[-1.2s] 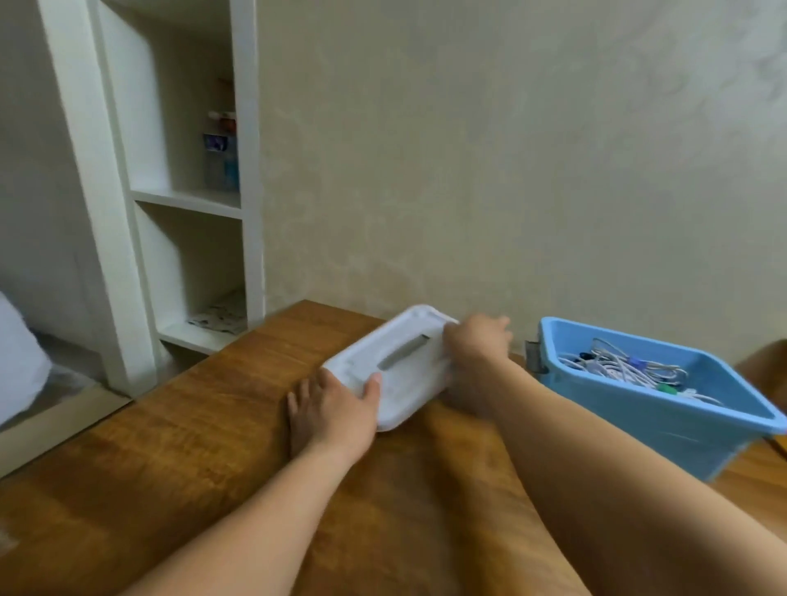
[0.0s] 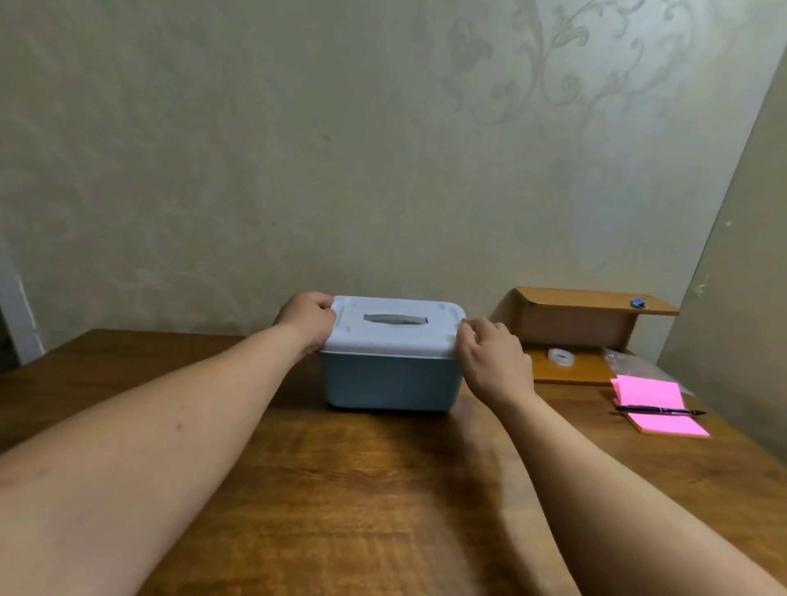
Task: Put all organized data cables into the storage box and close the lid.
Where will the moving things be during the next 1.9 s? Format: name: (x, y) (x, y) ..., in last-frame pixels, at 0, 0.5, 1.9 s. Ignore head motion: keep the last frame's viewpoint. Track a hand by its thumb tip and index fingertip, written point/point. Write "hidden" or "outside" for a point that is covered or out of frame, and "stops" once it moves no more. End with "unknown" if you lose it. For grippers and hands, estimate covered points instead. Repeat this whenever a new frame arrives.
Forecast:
left hand: (327, 313)/(330, 301) (330, 315)/(309, 325) (321, 315)/(323, 315)
right hand: (465, 324)/(460, 328) (466, 332)/(494, 339) (421, 339)/(460, 316)

